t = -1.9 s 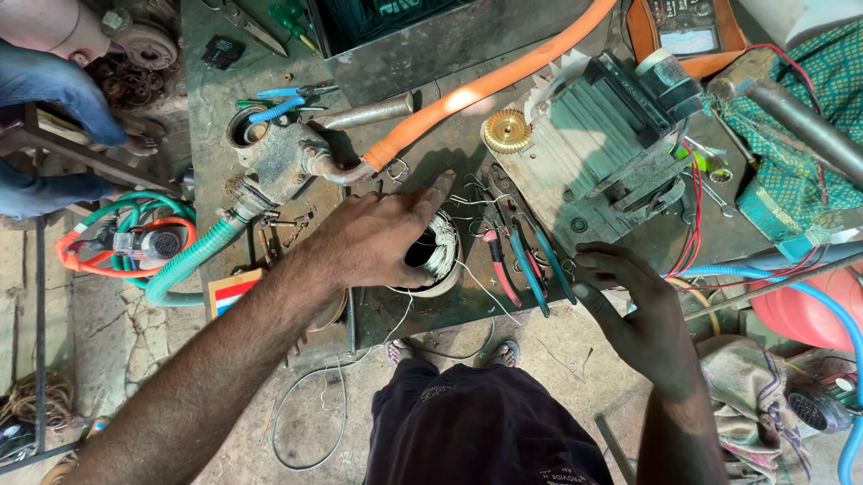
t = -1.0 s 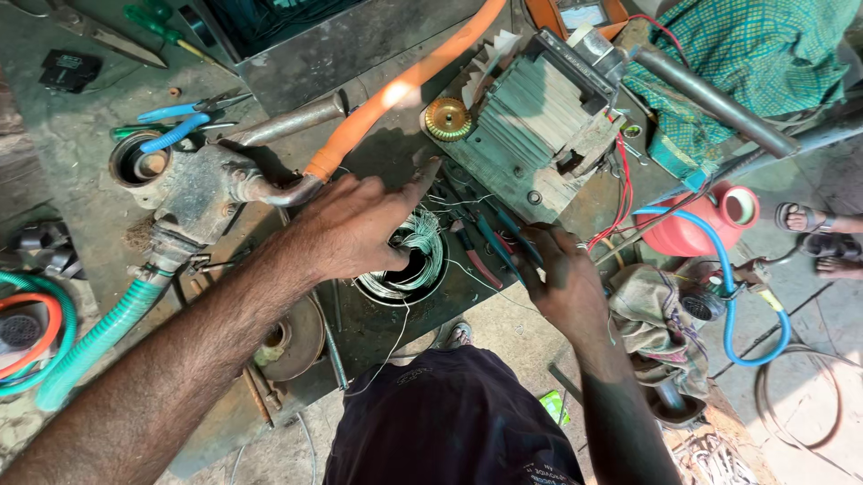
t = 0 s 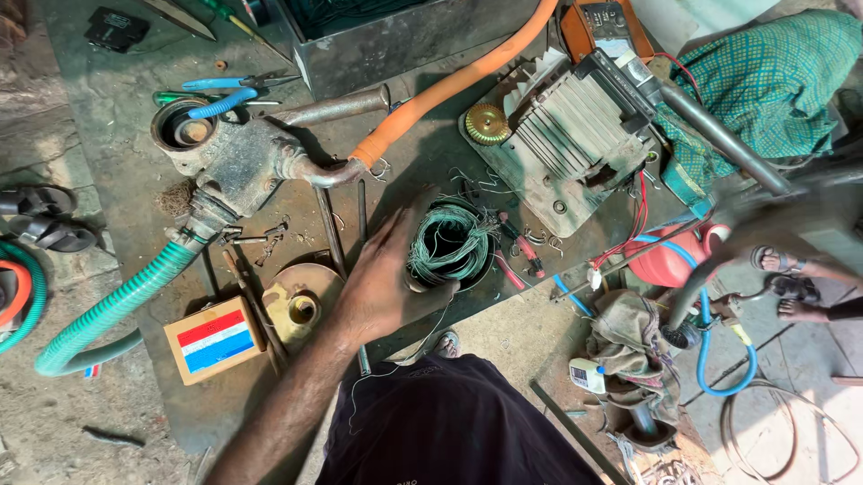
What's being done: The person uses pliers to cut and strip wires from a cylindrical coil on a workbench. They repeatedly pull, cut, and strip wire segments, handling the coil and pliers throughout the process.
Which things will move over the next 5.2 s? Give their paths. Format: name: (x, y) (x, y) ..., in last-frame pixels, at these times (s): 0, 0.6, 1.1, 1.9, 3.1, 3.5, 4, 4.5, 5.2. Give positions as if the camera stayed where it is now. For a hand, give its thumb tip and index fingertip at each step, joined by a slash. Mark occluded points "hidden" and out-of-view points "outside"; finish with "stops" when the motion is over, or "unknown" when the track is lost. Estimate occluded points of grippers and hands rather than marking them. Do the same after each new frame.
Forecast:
teal-handled cutting pliers: (721, 249) (529, 286) (530, 305) (537, 351) (512, 334) (520, 345) (501, 367) (495, 338) (499, 340)
left hand: (453, 289)/(429, 190) (447, 267)/(422, 188) (446, 267)/(420, 189) (444, 284)/(417, 202) (438, 272)/(417, 196) (443, 273)/(417, 197) (433, 279)/(416, 199) (427, 272)/(414, 193) (431, 271)/(418, 196)
right hand: (780, 346)/(788, 299) (657, 306)/(594, 251) (611, 357)/(581, 291) (540, 423)/(563, 413) (526, 400)/(533, 400) (540, 413)/(532, 409) (516, 414)/(529, 418) (504, 390)/(495, 398) (523, 394)/(511, 386)

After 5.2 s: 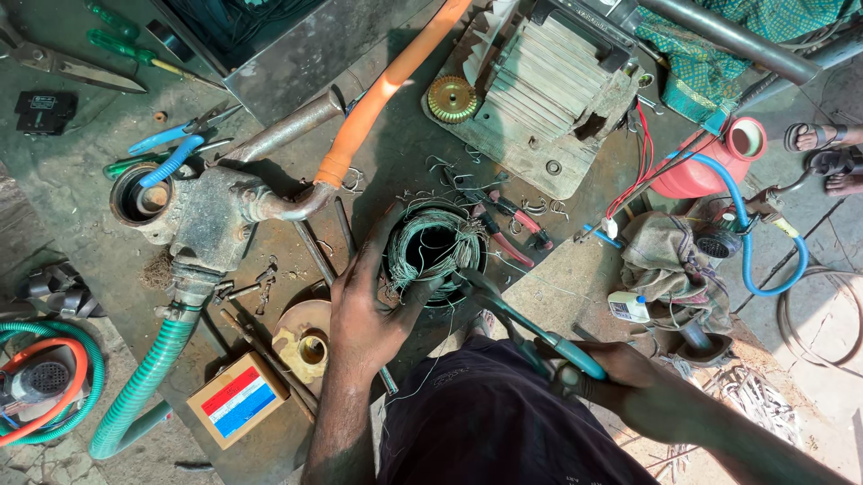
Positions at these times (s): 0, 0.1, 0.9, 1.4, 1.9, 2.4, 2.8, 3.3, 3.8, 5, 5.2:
teal-handled cutting pliers: (523, 325) (519, 324) (560, 332) (585, 300) (546, 224) (514, 194) (514, 185) stops
cylindrical stator with wire coil: (434, 251) (434, 251) (435, 248) (441, 246) (445, 244) (447, 245) (436, 245) (436, 244) (435, 247) (452, 252) (450, 253)
left hand: (433, 282)/(396, 209) (431, 283)/(397, 209) (438, 279)/(393, 212) (453, 281)/(395, 189) (453, 280)/(415, 192) (448, 274)/(420, 201) (413, 277)/(371, 230) (453, 281)/(379, 211) (410, 258)/(357, 215) (440, 266)/(434, 159) (441, 261)/(426, 158)
right hand: (560, 379)/(547, 368) (560, 371)/(561, 386) (591, 375)/(565, 353) (613, 343)/(605, 305) (569, 257)/(564, 214) (500, 212)/(492, 174) (457, 271)/(461, 174) (443, 249)/(463, 185) (465, 219)/(490, 225) (496, 244)/(500, 194) (495, 238)/(499, 188)

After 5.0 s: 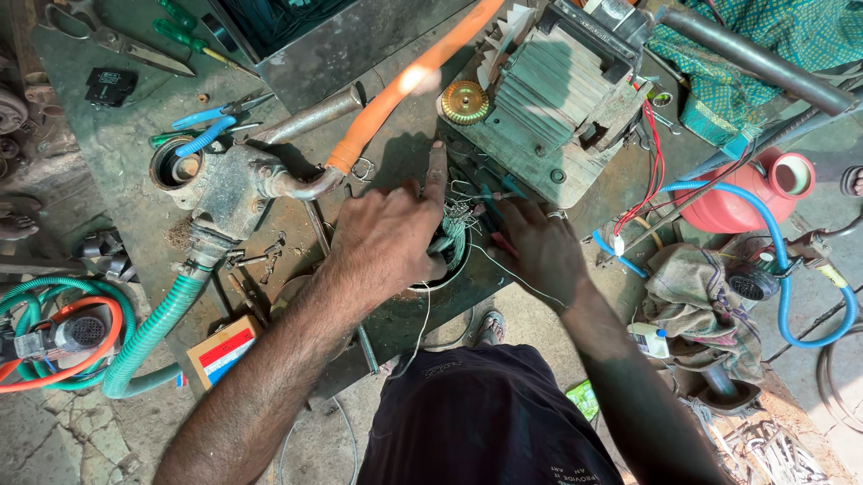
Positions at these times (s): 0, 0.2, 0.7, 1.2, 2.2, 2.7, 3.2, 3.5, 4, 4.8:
teal-handled cutting pliers: (502, 186) (502, 186) (507, 189) (755, 134) (441, 275) (455, 276) (496, 292) (499, 289) (508, 310) (494, 306)
left hand: (425, 257)/(428, 154) (427, 253)/(422, 153) (430, 256)/(422, 173) (431, 272)/(405, 163) (428, 277)/(404, 243) (432, 279)/(405, 237) (428, 282)/(411, 226) (405, 186)/(405, 160) (424, 199)/(429, 184) (423, 193)/(431, 178)
right hand: (488, 246)/(496, 197) (489, 241)/(497, 192) (502, 216)/(504, 186) (769, 242)/(797, 216) (585, 229)/(511, 216) (604, 310)/(532, 247) (581, 352)/(590, 336) (550, 324)/(590, 359) (552, 368)/(589, 388) (552, 380)/(586, 386)

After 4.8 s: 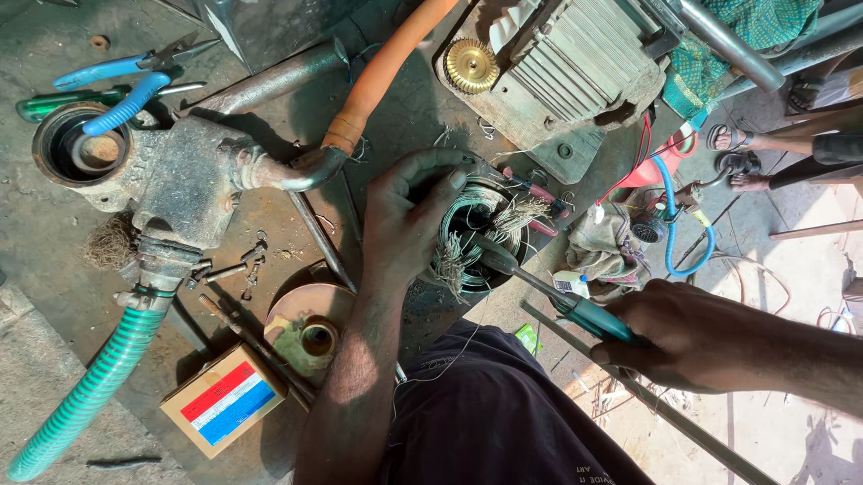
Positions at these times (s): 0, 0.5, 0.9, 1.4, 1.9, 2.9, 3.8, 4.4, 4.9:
teal-handled cutting pliers: (561, 299) (571, 298) (568, 327) (553, 318) (556, 313) (553, 332) (576, 188) (585, 178) (585, 178)
cylindrical stator with wire coil: (477, 236) (478, 237) (476, 240) (476, 239) (476, 236) (473, 237) (469, 227) (464, 222) (458, 223)
left hand: (460, 178)/(462, 159) (463, 177)/(462, 160) (458, 181)/(458, 160) (458, 184)/(453, 163) (458, 175)/(457, 156) (456, 184)/(450, 162) (432, 165)/(425, 148) (481, 268)/(418, 190) (473, 266)/(419, 195)
right hand: (601, 358)/(629, 358) (630, 366)/(620, 347) (613, 380)/(619, 390) (581, 367)/(579, 355) (612, 386)/(622, 388) (592, 396)/(583, 366) (582, 218)/(586, 172) (522, 247)/(535, 148) (486, 241)/(510, 136)

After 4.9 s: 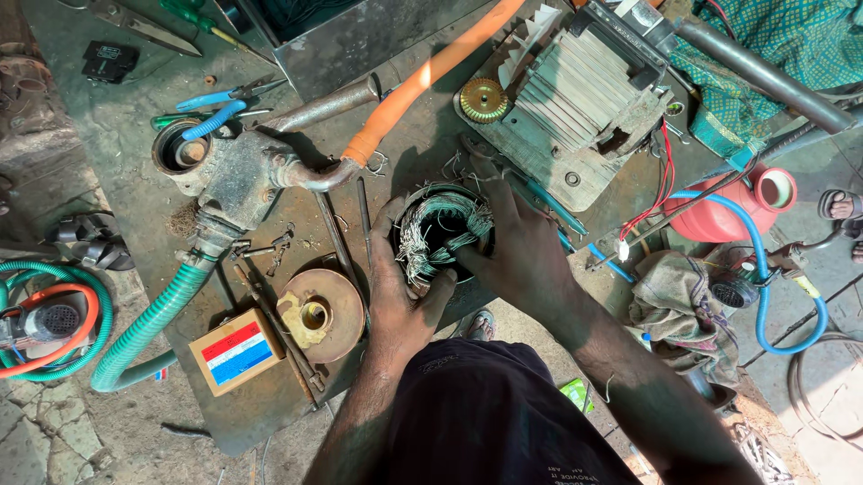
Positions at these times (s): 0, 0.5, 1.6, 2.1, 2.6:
left hand: (448, 274)/(398, 202) (453, 266)/(392, 193) (429, 244)/(390, 186) (423, 205)/(434, 187) (428, 212)/(430, 195)
right hand: (465, 253)/(483, 157) (460, 239)/(476, 180) (471, 218)/(473, 194) (468, 221)/(473, 191) (467, 224)/(474, 190)

